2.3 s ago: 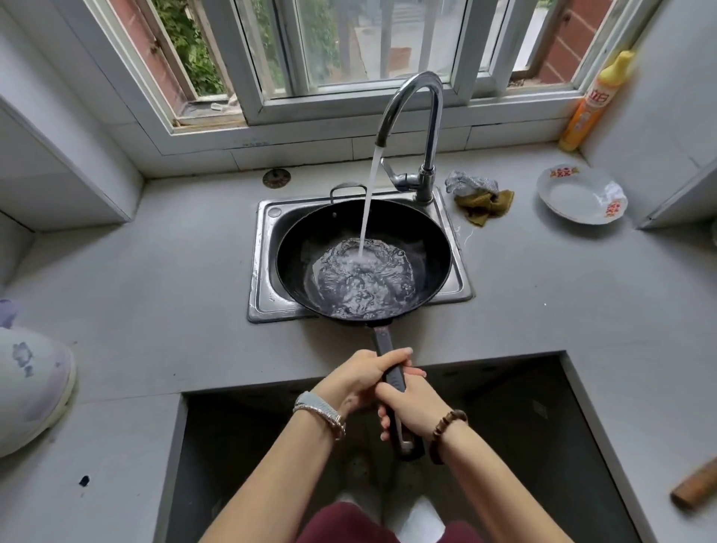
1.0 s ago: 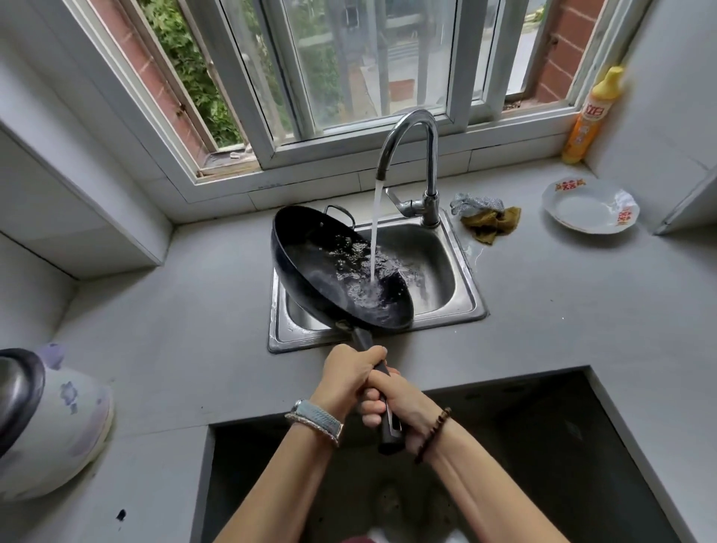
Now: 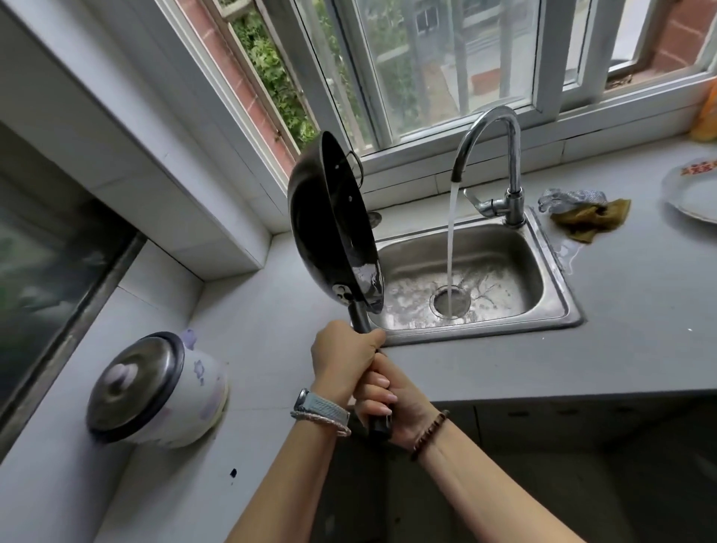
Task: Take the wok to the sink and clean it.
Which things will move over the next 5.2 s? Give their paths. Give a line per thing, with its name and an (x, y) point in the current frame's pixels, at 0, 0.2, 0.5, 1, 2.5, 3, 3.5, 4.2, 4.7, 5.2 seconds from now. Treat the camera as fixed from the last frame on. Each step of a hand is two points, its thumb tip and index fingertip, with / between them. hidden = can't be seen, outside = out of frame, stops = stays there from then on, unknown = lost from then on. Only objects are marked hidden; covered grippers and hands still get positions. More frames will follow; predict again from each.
black wok with long handle: (335, 227) (347, 233) (389, 264) (440, 269) (436, 270) (439, 269) (441, 273) (438, 271) (432, 272) (427, 270)
left hand: (380, 331)/(372, 347) (392, 331)/(382, 348) (434, 351)/(421, 369) (480, 350)/(463, 375) (451, 350)/(463, 366) (469, 350)/(466, 363) (461, 350)/(472, 365) (458, 354)/(458, 364) (446, 356)/(450, 367) (439, 354)/(449, 367)
right hand: (355, 350)/(377, 372) (362, 348)/(380, 364) (402, 373)/(421, 375) (442, 377)/(440, 363) (427, 385)/(426, 383) (435, 365)/(448, 373) (434, 385)/(435, 379) (425, 373)/(436, 370) (414, 373)/(426, 373) (417, 387)/(418, 383)

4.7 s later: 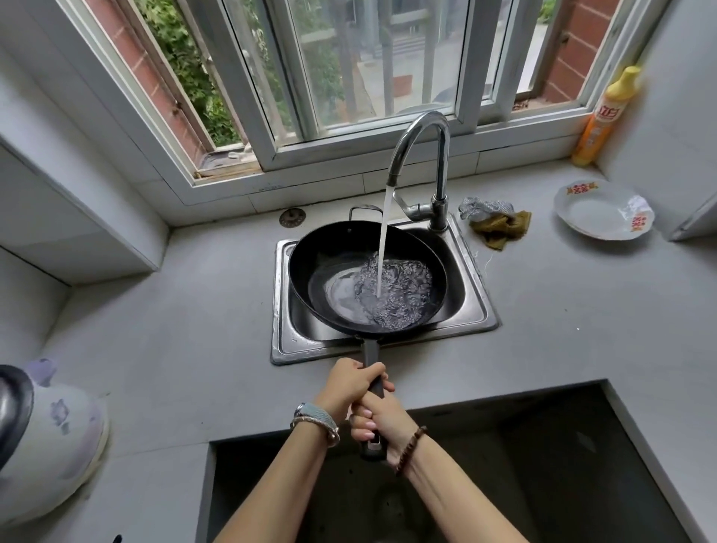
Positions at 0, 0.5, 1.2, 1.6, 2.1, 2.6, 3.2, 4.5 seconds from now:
black wok with long handle: (367, 281) (362, 277) (374, 277) (367, 275) (332, 274) (298, 267) (266, 232) (286, 259)
left hand: (382, 369)/(385, 381) (374, 369)/(385, 382) (405, 371)/(409, 388) (393, 367)/(397, 385) (353, 372)/(355, 388) (328, 381)/(327, 394) (312, 361)/(296, 374) (330, 370)/(315, 392)
right hand: (350, 394)/(363, 393) (352, 407)/(353, 402) (379, 400)/(387, 395) (369, 388)/(382, 393) (331, 376)/(355, 418) (300, 385)/(328, 428) (288, 406)/(316, 436) (299, 395)/(329, 441)

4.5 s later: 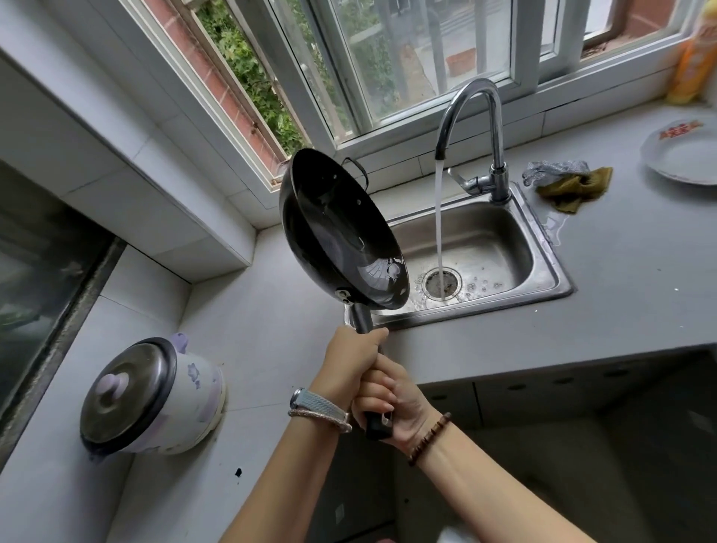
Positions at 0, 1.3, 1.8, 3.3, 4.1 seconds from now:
black wok with long handle: (343, 232) (437, 288) (439, 290) (439, 278) (426, 268)
left hand: (389, 329)/(378, 349) (490, 327)/(484, 348) (509, 322)/(501, 339) (501, 304)/(493, 321) (486, 308)/(480, 335)
right hand: (359, 340)/(386, 376) (447, 359)/(475, 354) (475, 358)/(495, 347) (471, 339)/(497, 313) (470, 341)/(492, 321)

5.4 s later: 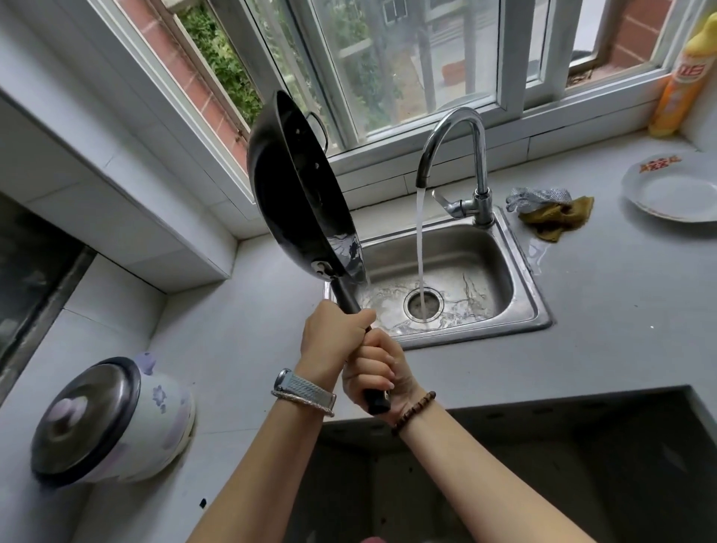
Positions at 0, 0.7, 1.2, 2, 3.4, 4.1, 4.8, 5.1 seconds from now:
black wok with long handle: (304, 190) (308, 179) (303, 184) (302, 258) (243, 218) (290, 242) (324, 289) (369, 286)
left hand: (366, 312)/(354, 327) (366, 305)/(354, 317) (365, 311)/(351, 322) (366, 327)/(372, 344) (340, 293)/(327, 308) (348, 322)/(345, 333) (363, 356)/(359, 376) (400, 354)/(392, 372)

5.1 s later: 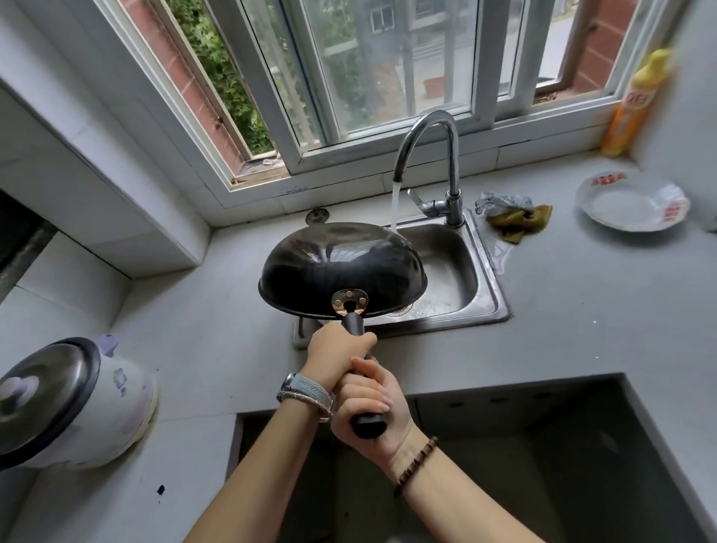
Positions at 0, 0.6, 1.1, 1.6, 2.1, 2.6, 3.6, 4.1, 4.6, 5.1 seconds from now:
black wok with long handle: (343, 270) (388, 280) (386, 277) (390, 292) (389, 305) (382, 306) (384, 267) (398, 236) (407, 225) (412, 218)
left hand: (369, 335)/(361, 353) (406, 341)/(393, 353) (407, 339)/(394, 349) (429, 357)/(419, 374) (429, 379)/(434, 389) (426, 384)/(433, 401) (450, 312)/(444, 343) (467, 272)/(457, 302) (481, 259)/(462, 289) (487, 254)/(468, 281)

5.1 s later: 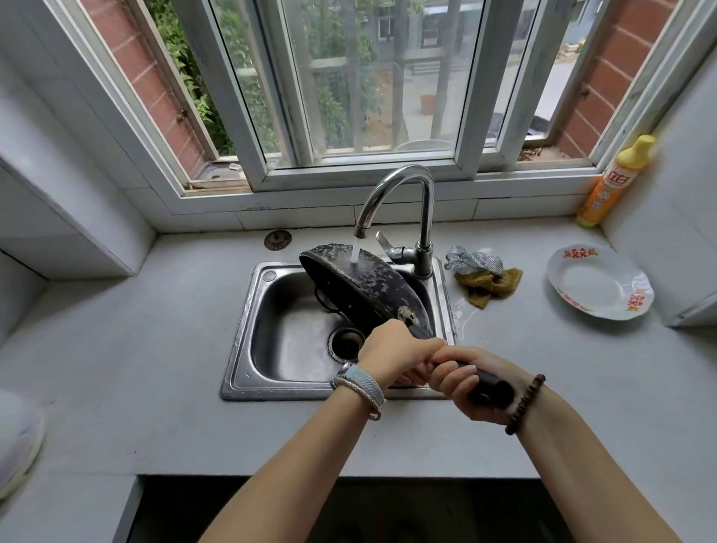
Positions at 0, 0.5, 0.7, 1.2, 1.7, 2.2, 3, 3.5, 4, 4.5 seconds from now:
black wok with long handle: (366, 291) (358, 302) (350, 310) (347, 315) (356, 300) (359, 296) (338, 317) (312, 335) (295, 341) (297, 340)
left hand: (445, 343)/(421, 366) (437, 360)/(409, 381) (423, 372)/(409, 395) (423, 373)/(405, 399) (438, 357)/(411, 372) (440, 350)/(423, 373) (410, 379)/(394, 403) (377, 390)/(368, 418) (346, 385)/(346, 407) (336, 372)/(324, 392)
right hand: (434, 363)/(438, 364) (414, 377)/(416, 387) (402, 395)/(400, 403) (403, 400)/(392, 407) (434, 381)/(435, 383) (437, 374)/(431, 376) (385, 404)/(378, 411) (348, 420)/(343, 426) (317, 424)/(316, 428) (307, 399)/(294, 413)

